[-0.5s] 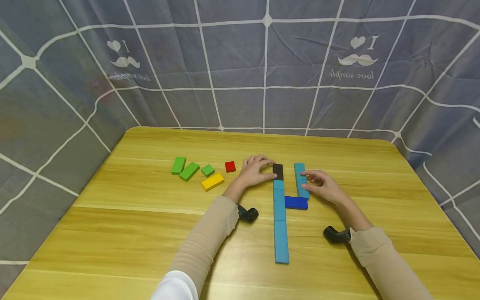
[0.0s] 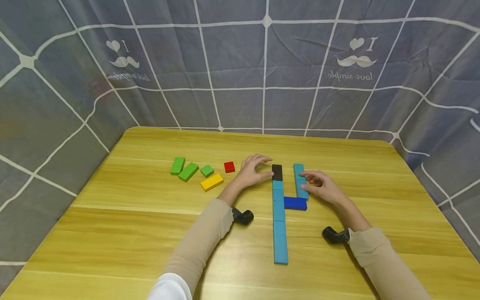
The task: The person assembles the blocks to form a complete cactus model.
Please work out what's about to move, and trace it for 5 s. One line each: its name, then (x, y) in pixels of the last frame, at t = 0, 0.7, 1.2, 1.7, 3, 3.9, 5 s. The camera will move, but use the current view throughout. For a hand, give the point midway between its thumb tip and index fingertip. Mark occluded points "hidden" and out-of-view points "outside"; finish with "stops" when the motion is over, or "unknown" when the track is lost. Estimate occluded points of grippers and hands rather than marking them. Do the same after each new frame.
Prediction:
yellow rectangular block: (212, 182) (212, 182) (213, 182) (219, 182) (256, 160) (269, 156) (274, 157)
left hand: (270, 167) (222, 173) (209, 178) (214, 182) (253, 161) (266, 155) (269, 153)

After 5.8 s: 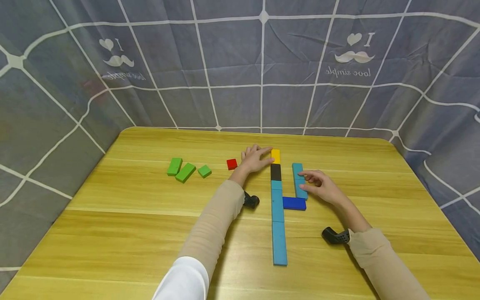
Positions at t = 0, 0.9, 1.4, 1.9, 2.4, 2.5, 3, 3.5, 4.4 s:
small red square block: (232, 164) (232, 164) (232, 164) (232, 164) (234, 160) (238, 159) (254, 149) (262, 146) (265, 147)
left hand: (271, 153) (263, 149) (234, 157) (227, 164) (231, 161) (234, 158) (250, 149) (258, 146) (265, 148)

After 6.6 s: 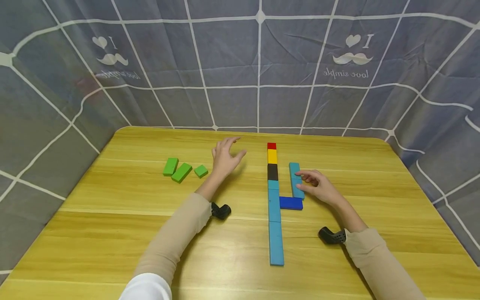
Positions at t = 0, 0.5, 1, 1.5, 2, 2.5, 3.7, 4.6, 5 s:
green rectangular block: (170, 167) (170, 167) (170, 167) (170, 166) (168, 167) (167, 167) (245, 176) (258, 180) (258, 180)
left hand: (241, 144) (193, 156) (166, 165) (164, 167) (162, 170) (161, 172) (239, 178) (251, 179) (252, 179)

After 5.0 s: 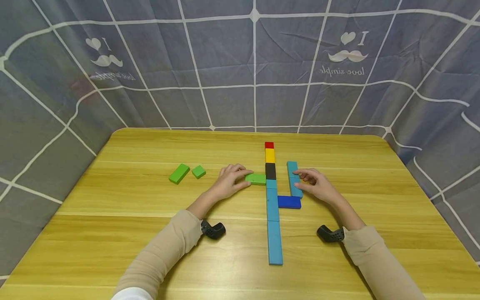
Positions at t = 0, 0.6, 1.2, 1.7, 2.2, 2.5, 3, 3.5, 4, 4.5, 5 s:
green rectangular block: (179, 173) (179, 173) (179, 173) (179, 173) (182, 174) (184, 173) (188, 163) (224, 157) (242, 161) (246, 163) (247, 164)
left hand: (250, 178) (248, 175) (199, 162) (177, 169) (177, 173) (179, 173) (184, 163) (220, 158) (239, 161) stops

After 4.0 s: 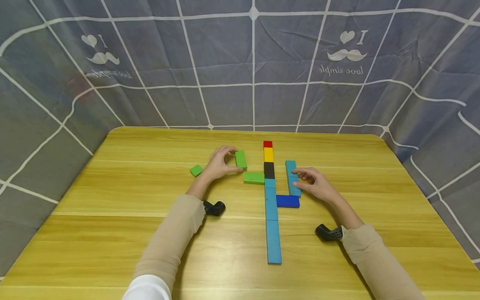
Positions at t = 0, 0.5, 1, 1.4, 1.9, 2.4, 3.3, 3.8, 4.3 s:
left hand: (237, 160) (241, 161) (240, 158) (242, 160) (243, 161) (242, 161) (200, 169) (194, 172) (195, 172)

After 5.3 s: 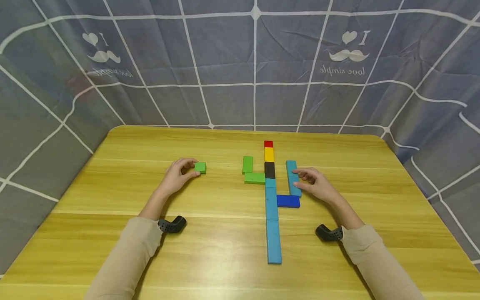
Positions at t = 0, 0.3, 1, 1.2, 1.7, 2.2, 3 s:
small green square block: (200, 167) (214, 160) (239, 151) (242, 151) (246, 151) (247, 151) hidden
left hand: (196, 167) (209, 159) (235, 150) (239, 149) (242, 149) (244, 151) unknown

